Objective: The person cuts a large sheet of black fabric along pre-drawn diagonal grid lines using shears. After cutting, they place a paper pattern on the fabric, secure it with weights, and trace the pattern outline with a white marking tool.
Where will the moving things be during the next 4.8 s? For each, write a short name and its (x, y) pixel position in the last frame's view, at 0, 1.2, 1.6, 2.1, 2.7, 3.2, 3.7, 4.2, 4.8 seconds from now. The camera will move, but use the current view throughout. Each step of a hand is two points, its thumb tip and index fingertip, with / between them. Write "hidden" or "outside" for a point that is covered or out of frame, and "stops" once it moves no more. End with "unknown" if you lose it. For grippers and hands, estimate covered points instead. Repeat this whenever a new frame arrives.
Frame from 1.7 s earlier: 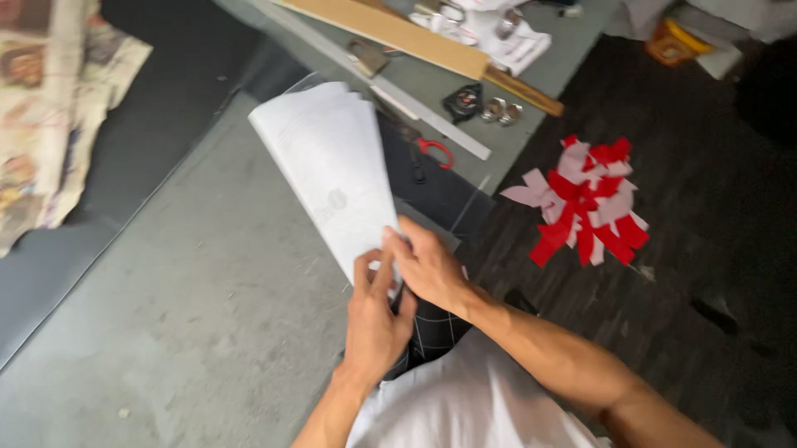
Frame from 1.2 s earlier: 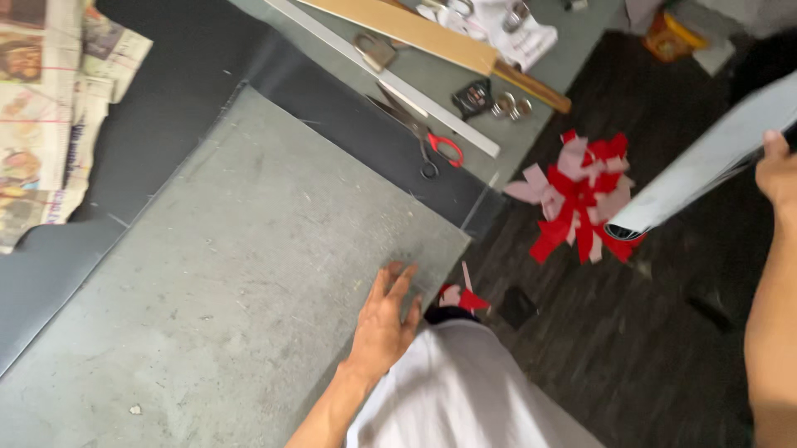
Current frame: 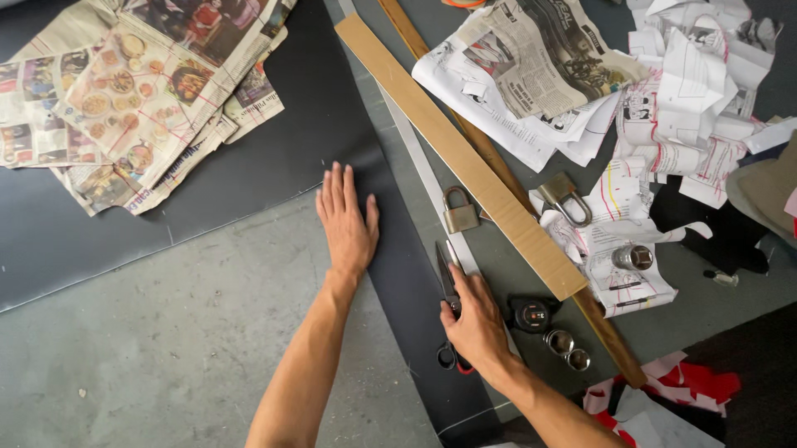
red and black handled shears: (453, 309) (495, 326) stops
large black fabric sheet: (280, 149) (269, 135) (244, 162) stops
chrome metal socket weight: (633, 258) (633, 258) (633, 258) (633, 258) (634, 265) (652, 267) (695, 271) (685, 280) (685, 280)
large brass padlock: (564, 197) (564, 197) (564, 197) (564, 197) (564, 197) (564, 197) (564, 197) (538, 190) (538, 183)
left hand: (371, 200)/(348, 171) (337, 163)/(308, 132) (337, 288)/(318, 261) (322, 334)/(302, 315) (336, 332)/(310, 309) (396, 358)/(356, 315) (399, 356)/(358, 314) stops
right hand: (444, 305)/(455, 262) (429, 389)/(422, 352) (469, 360)/(464, 340) (645, 284)/(650, 271) (620, 277)/(636, 259) (633, 271)/(649, 249) (670, 248)/(692, 231) (530, 204)/(545, 168) (626, 192)/(615, 165)

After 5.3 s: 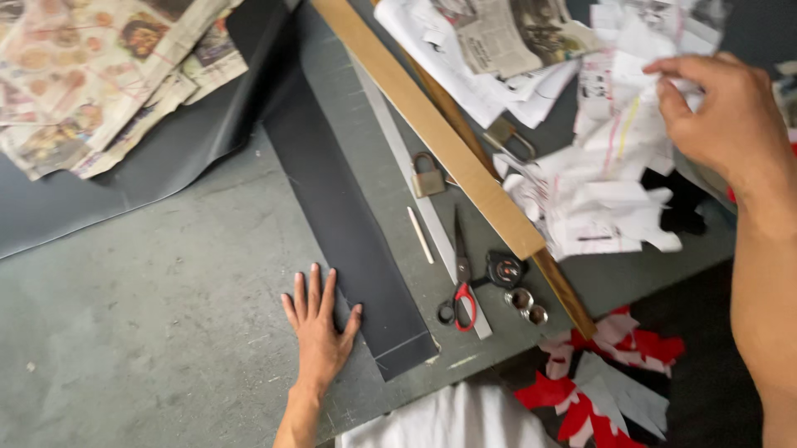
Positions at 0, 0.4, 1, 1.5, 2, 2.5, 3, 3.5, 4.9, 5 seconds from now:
paper pattern with red and yellow lines: (623, 137) (611, 126) (296, 360) (283, 248) (315, 210) (312, 216) (325, 234) stops
left hand: (359, 308)/(331, 271) (351, 305)/(325, 273) (350, 309)/(309, 222) (223, 165)/(219, 141) (283, 181)/(273, 161) (287, 187)/(267, 156) (281, 184)/(285, 168) (285, 177)/(286, 162) (319, 191)/(294, 150) (319, 196)/(295, 149)
right hand: (668, 96)/(659, 73) (731, 68)/(715, 44) (404, 248)/(382, 218) (379, 292)/(361, 223) (394, 259)/(389, 247) (335, 251)/(352, 219) (366, 288)/(368, 284) (376, 318)/(389, 312) (374, 330)/(393, 325) (377, 332)/(393, 325)

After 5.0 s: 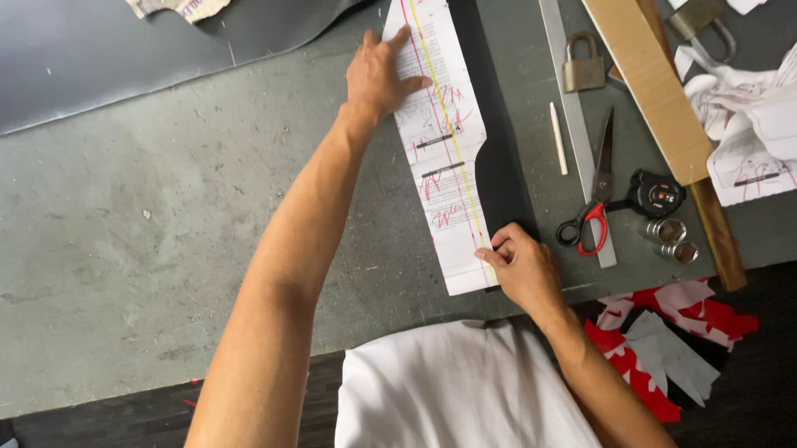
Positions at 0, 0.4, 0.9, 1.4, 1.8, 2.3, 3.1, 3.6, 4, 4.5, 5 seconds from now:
paper pattern with red and yellow lines: (441, 134) (438, 139) (438, 134) (437, 133) (437, 132) (435, 132) (439, 133) (437, 136) (438, 135) (447, 152) (447, 153)
left hand: (425, 91)/(405, 26) (422, 88)/(403, 49) (422, 82)/(397, 58) (394, 59)/(405, 22) (398, 50)/(401, 13) (421, 60)/(402, 17) (434, 110)/(399, 17) (434, 111)/(398, 18) (434, 112)/(402, 18) (446, 126)/(416, 32) (445, 128)/(418, 33)
right hand: (480, 253)/(498, 248) (484, 260)/(499, 256) (482, 261)/(499, 261) (481, 260)/(496, 260) (479, 261)/(494, 262) (480, 260)/(494, 261) (482, 263)/(497, 265) (480, 264)/(496, 269) (480, 266)/(497, 272) (478, 283)/(496, 287) (480, 282)/(498, 287)

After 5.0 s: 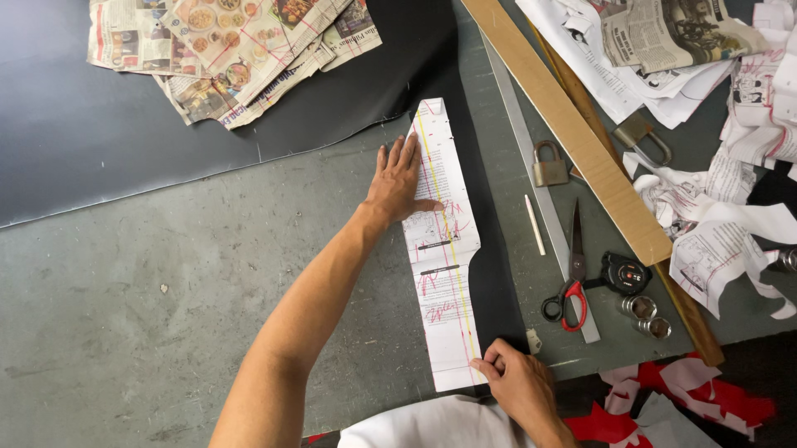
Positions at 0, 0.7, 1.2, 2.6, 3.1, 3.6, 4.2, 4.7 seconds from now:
right hand: (475, 363)/(492, 369) (480, 363)/(497, 369) (482, 357)/(496, 362) (426, 161)/(425, 123) (425, 160)/(425, 122) (424, 160)/(424, 121) (450, 168)/(451, 135) (529, 197)/(543, 158)

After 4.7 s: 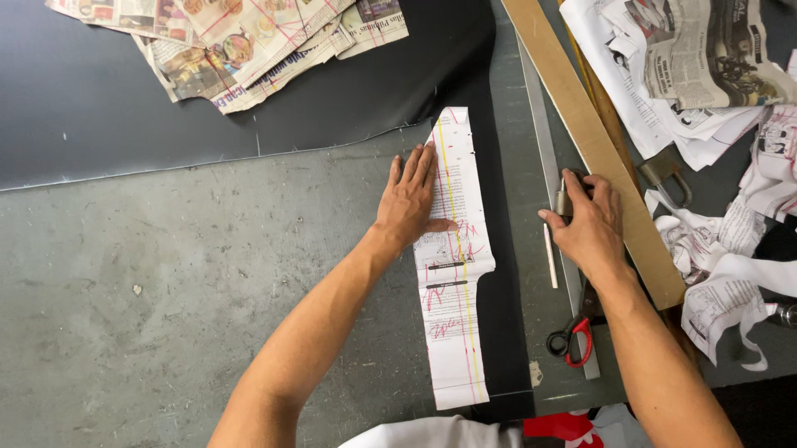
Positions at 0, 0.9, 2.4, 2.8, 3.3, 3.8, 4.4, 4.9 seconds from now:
paper pattern with red and yellow lines: (453, 255) (457, 261) (451, 222) (446, 218) (447, 216) (451, 215) (451, 208) (449, 217)
small brass padlock: (567, 199) (468, 179) hidden hidden (449, 91) stops
left hand: (452, 237)/(428, 156) (455, 239)/(429, 158) (462, 253)/(460, 230) (458, 246)/(457, 226) (456, 239)/(459, 222) (458, 249)/(459, 218) (471, 319)/(476, 277) (470, 365)/(477, 295)
right hand: (547, 215)/(568, 175) (459, 199)/(466, 152) (482, 359)/(488, 317) (479, 368)/(485, 324) (493, 366)/(482, 353) (487, 374)/(480, 362) (481, 372)/(476, 363) (490, 358)/(491, 334)

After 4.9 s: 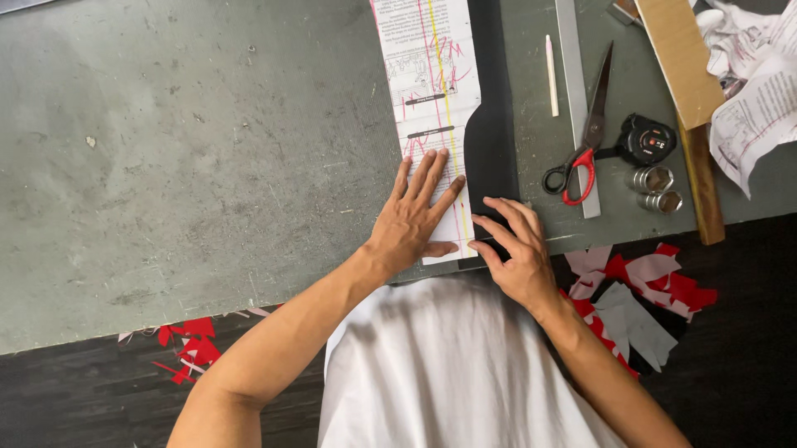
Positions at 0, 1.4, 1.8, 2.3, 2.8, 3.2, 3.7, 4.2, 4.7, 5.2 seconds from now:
paper pattern with red and yellow lines: (432, 92) (429, 97) (431, 91) (431, 91) (431, 91) (431, 91) (431, 91) (418, 74) (411, 82) (412, 86)
left hand: (454, 253)/(461, 177) (454, 219)/(451, 178) (398, 72)/(403, 44) outside outside outside outside (399, 11)/outside (413, 36)/outside (424, 51)/outside
right hand: (475, 243)/(476, 218) (489, 197)/(487, 182) (490, 169)/(488, 155) (484, 164)/(485, 133) (486, 143)/(487, 117) (475, 135)/(476, 111) (457, 152)/(461, 119) outside outside outside

